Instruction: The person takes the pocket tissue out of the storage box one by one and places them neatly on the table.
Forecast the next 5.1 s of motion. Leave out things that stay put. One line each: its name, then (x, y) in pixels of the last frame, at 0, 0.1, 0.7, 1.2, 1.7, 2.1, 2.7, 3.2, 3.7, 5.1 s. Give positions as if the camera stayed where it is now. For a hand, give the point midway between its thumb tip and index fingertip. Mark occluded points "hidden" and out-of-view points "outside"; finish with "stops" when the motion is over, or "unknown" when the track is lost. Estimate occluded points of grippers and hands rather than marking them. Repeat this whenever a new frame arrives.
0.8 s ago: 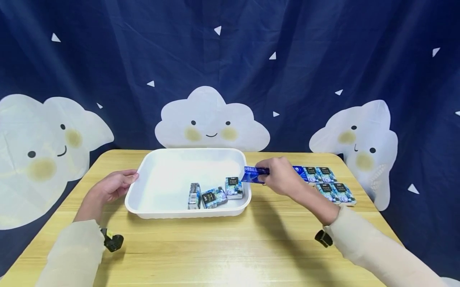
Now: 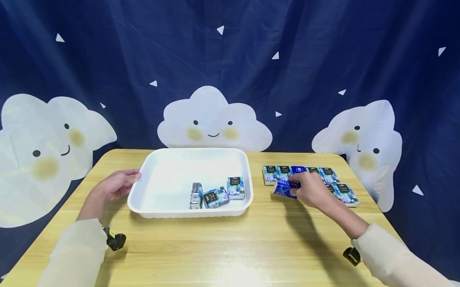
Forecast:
dark blue pocket tissue pack: (286, 189) (288, 192) (287, 197) (285, 197) (283, 196) (281, 194) (287, 193) (285, 194) (284, 195) (306, 194)
right hand: (289, 187) (290, 189) (290, 196) (284, 195) (279, 193) (277, 192) (273, 203) (275, 193) (279, 194) (302, 198)

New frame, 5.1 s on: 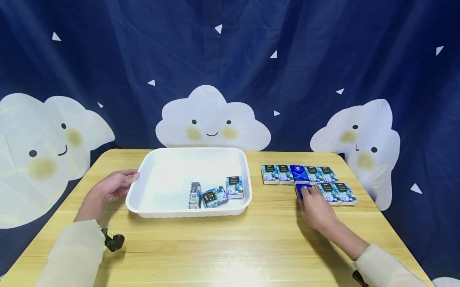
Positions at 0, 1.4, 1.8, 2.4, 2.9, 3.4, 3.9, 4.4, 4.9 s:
right hand: (301, 197) (308, 194) (308, 194) (307, 196) (302, 191) (275, 178) (236, 181) (211, 187) (190, 192)

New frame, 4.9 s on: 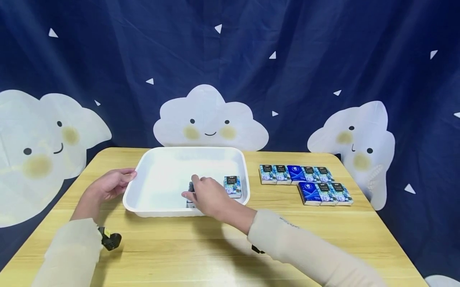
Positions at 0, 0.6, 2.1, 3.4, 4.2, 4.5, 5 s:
light blue floral tissue pack: (191, 194) (191, 194) (192, 194) (222, 167) (263, 184) (266, 191) (267, 192)
right hand: (188, 192) (187, 197) (192, 197) (221, 171) (264, 181) (266, 188) (267, 188)

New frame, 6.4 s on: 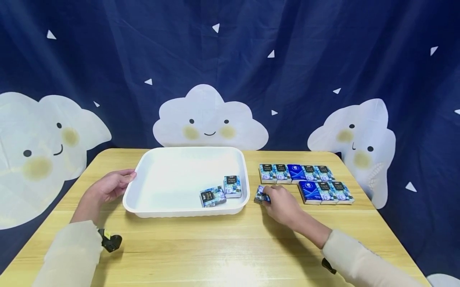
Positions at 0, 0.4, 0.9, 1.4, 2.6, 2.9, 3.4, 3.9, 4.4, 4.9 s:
light blue floral tissue pack: (263, 195) (261, 193) (263, 197) (275, 195) (284, 193) (289, 191) stops
right hand: (264, 200) (258, 192) (262, 199) (279, 204) (279, 195) (285, 194) (288, 192) stops

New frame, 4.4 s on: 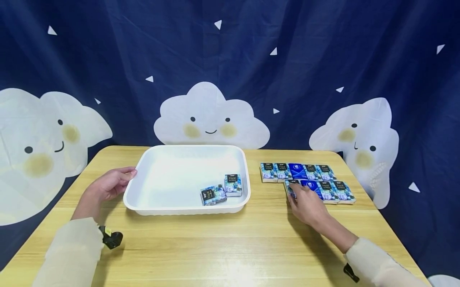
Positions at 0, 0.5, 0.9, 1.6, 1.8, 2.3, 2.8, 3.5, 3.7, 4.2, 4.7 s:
light blue floral tissue pack: (213, 195) (213, 195) (213, 195) (213, 195) (213, 195) (213, 195) (212, 195) (212, 195) (212, 195) (210, 194) (215, 185)
right hand: (288, 190) (289, 190) (288, 190) (264, 178) (247, 180) (221, 188) (216, 190) (213, 194) (213, 194) (211, 191) (214, 184)

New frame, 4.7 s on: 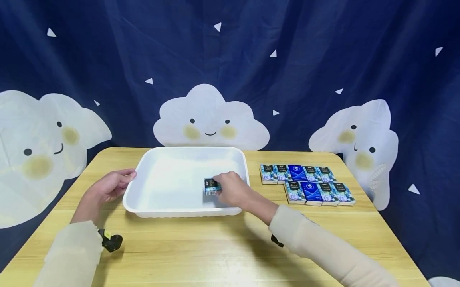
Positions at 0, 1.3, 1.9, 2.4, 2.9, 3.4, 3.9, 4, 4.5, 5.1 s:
light blue floral tissue pack: (215, 187) (270, 183) (267, 198) (267, 197) (266, 198) (265, 197) (267, 193) (268, 192) (268, 197) (268, 198)
right hand: (214, 185) (268, 184) (265, 199) (265, 199) (264, 202) (265, 202) (266, 197) (266, 193) (272, 189) (269, 192)

